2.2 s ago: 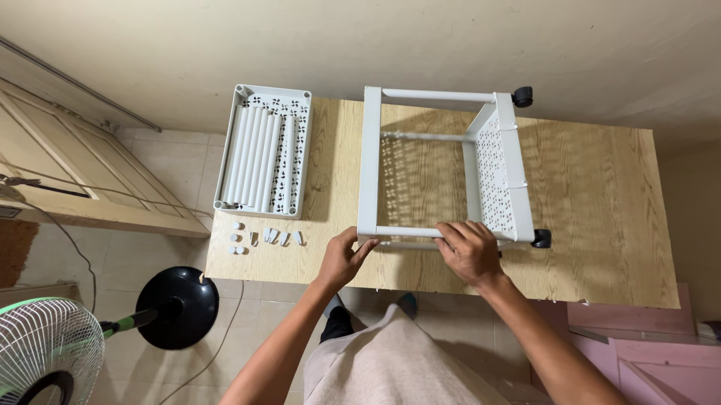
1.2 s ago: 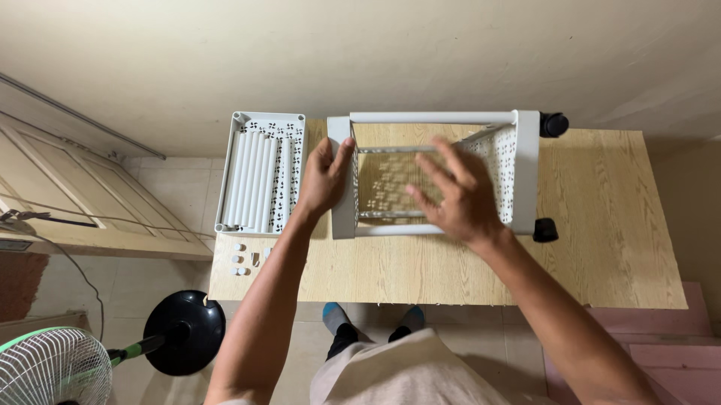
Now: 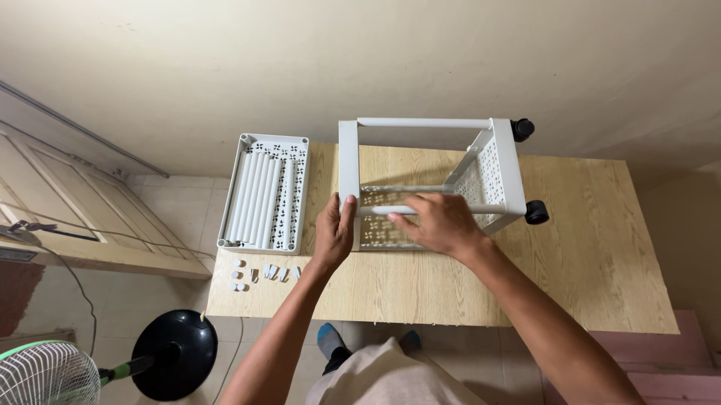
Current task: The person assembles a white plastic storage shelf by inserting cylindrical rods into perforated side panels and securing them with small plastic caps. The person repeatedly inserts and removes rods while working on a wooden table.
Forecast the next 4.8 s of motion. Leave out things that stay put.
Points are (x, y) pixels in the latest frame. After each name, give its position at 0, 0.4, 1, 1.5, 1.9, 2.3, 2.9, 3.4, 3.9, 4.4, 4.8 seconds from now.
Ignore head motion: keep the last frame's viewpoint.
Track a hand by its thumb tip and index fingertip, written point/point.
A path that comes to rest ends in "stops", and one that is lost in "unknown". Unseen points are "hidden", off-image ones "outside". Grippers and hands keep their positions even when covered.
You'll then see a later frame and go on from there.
left hand: (350, 199)/(356, 206) (348, 199)/(353, 209) (348, 201)/(353, 211) (349, 200)/(353, 212) (351, 200)/(350, 216) (351, 199)/(342, 219) (350, 198)/(347, 217) (356, 207)/(350, 217) (363, 235)/(359, 229) (364, 231)/(360, 227) (360, 212)/(355, 214)
right hand: (394, 220)/(404, 214) (374, 220)/(392, 220) (368, 223)/(380, 220) (365, 222)/(375, 219) (365, 223)/(378, 221) (363, 222)/(379, 220) (367, 218)/(384, 213) (387, 219)/(388, 200) (430, 221)/(439, 196) (432, 206)/(438, 185) (397, 266)/(405, 228)

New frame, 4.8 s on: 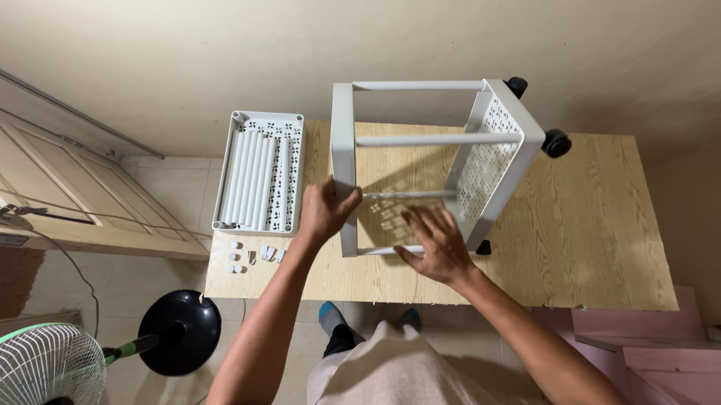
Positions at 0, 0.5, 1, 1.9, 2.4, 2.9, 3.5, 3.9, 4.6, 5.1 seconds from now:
white wheeled shelf base with four rods: (491, 160) (473, 159) (467, 155) (468, 171) (469, 167) (467, 168) (469, 171) (470, 167) (468, 168) (475, 171)
left hand: (356, 194)/(350, 196) (349, 159)/(339, 150) (360, 217)/(344, 199) (368, 228)/(361, 228) (353, 216)/(356, 225) (353, 217)/(352, 233) (352, 216)/(347, 237) (354, 217)/(350, 237) (361, 247)/(357, 239) (367, 242)/(358, 237)
right hand: (393, 249)/(402, 210) (389, 256)/(394, 250) (383, 239)/(389, 234) (380, 242)/(391, 240) (368, 237)/(382, 237) (363, 238)/(377, 238) (361, 238)/(378, 241) (363, 239)/(381, 236) (418, 236)/(417, 226) (424, 217)/(419, 207)

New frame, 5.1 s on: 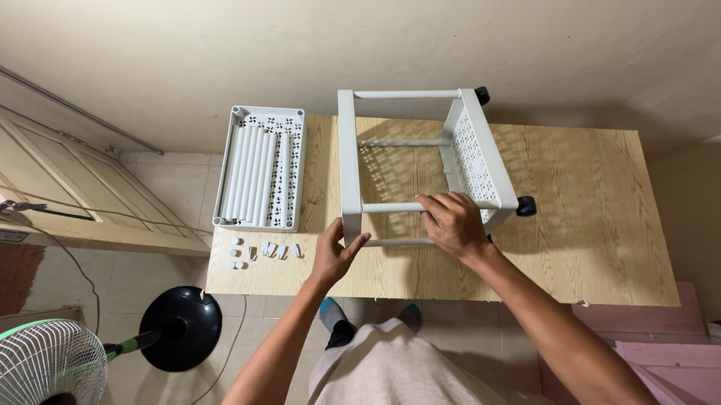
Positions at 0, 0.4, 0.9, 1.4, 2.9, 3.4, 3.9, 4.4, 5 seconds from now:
white wheeled shelf base with four rods: (475, 164) (485, 160) (503, 158) (493, 155) (497, 152) stops
empty white perforated tray: (349, 169) (350, 169) (350, 166) (348, 156) (350, 147) stops
left hand: (367, 236)/(358, 231) (362, 232)/(354, 233) (368, 214)/(357, 218) (364, 191)/(352, 196) (355, 175)/(349, 196) (355, 175)/(351, 198) (355, 175)/(352, 197) (355, 176)/(350, 197) (366, 185)/(362, 182)
right hand: (425, 210)/(420, 200) (430, 178)/(423, 169) (424, 151)/(430, 120) (416, 224)/(440, 221) (368, 202)/(382, 204) (363, 201)/(378, 205) (363, 200)/(376, 200) (362, 201)/(377, 203) (381, 202)/(378, 193)

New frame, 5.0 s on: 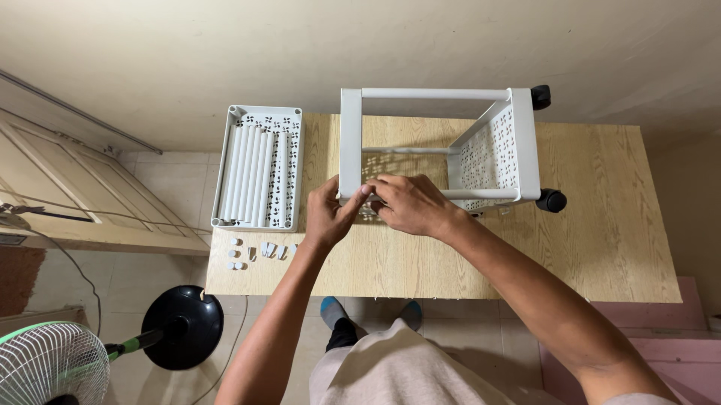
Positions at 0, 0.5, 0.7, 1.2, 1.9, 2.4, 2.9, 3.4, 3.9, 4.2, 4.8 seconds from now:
white wheeled shelf base with four rods: (500, 150) (501, 149) (501, 148) (505, 153) (506, 149) (508, 158) (497, 190) (486, 178) (478, 183) (478, 185) (482, 172)
empty white perforated tray: (350, 147) (351, 147) (351, 146) (355, 147) (355, 149) (353, 172) (352, 199) (352, 196) (348, 192) (350, 188) (353, 183)
left hand: (366, 188)/(361, 184) (370, 190)/(364, 181) (369, 189)/(364, 182) (373, 190)/(368, 184) (368, 200)/(365, 192) (366, 192)/(361, 187) (366, 174)/(349, 176) (363, 164)/(339, 143) (357, 156)/(336, 138) (362, 153)/(340, 135) (369, 175)/(341, 155)
right hand: (380, 204)/(378, 194) (382, 210)/(379, 179) (404, 216)/(416, 190) (425, 217)/(443, 204) (433, 198)/(451, 186) (433, 171)/(447, 156) (431, 135)/(440, 121) (416, 109)/(414, 101) (419, 114)/(416, 107) (422, 117)/(421, 114) (407, 246)/(415, 224)

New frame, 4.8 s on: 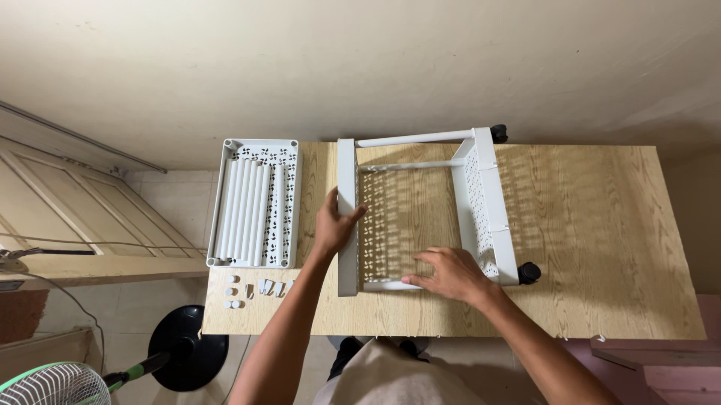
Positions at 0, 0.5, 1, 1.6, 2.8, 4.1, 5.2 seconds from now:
white wheeled shelf base with four rods: (480, 208) (489, 206) (491, 205) (492, 197) stops
empty white perforated tray: (348, 216) (352, 213) (351, 214) (358, 207) (330, 190) (321, 206) (360, 203)
white perforated tray holding rods: (255, 202) (255, 202) (255, 202) (255, 202) (255, 202) (265, 197) (268, 198)
left hand: (364, 208)/(336, 187) (363, 226)/(343, 208) (361, 225)/(345, 209) (380, 232)/(373, 214) (285, 218)/(296, 217) (229, 222)/(234, 220) (229, 223)/(233, 216)
right hand: (404, 284)/(413, 257) (416, 285)/(424, 283) (410, 278)/(422, 259) (365, 208)/(370, 195) (367, 229)/(370, 205) (355, 236)/(354, 220) (389, 234)/(389, 219)

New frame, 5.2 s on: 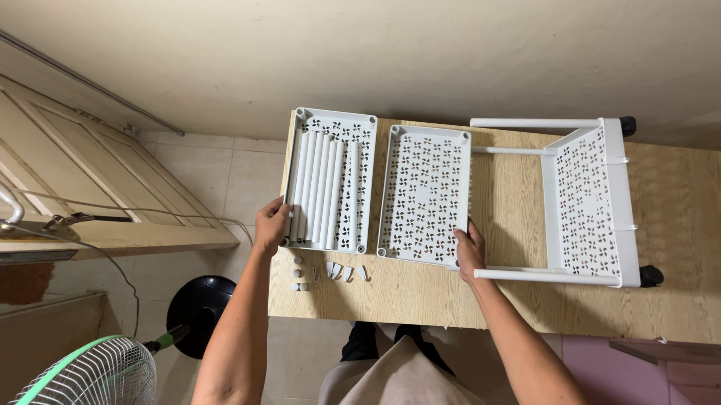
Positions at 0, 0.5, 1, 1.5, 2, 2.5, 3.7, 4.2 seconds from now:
empty white perforated tray: (425, 196) (416, 197) (412, 195) stops
right hand: (456, 231)/(455, 216) (448, 227)/(448, 219) (446, 223)/(446, 221) (443, 222)/(445, 217) (398, 197)/(403, 184) (365, 196)/(371, 185) (352, 208)/(361, 186) (362, 211)/(377, 178)

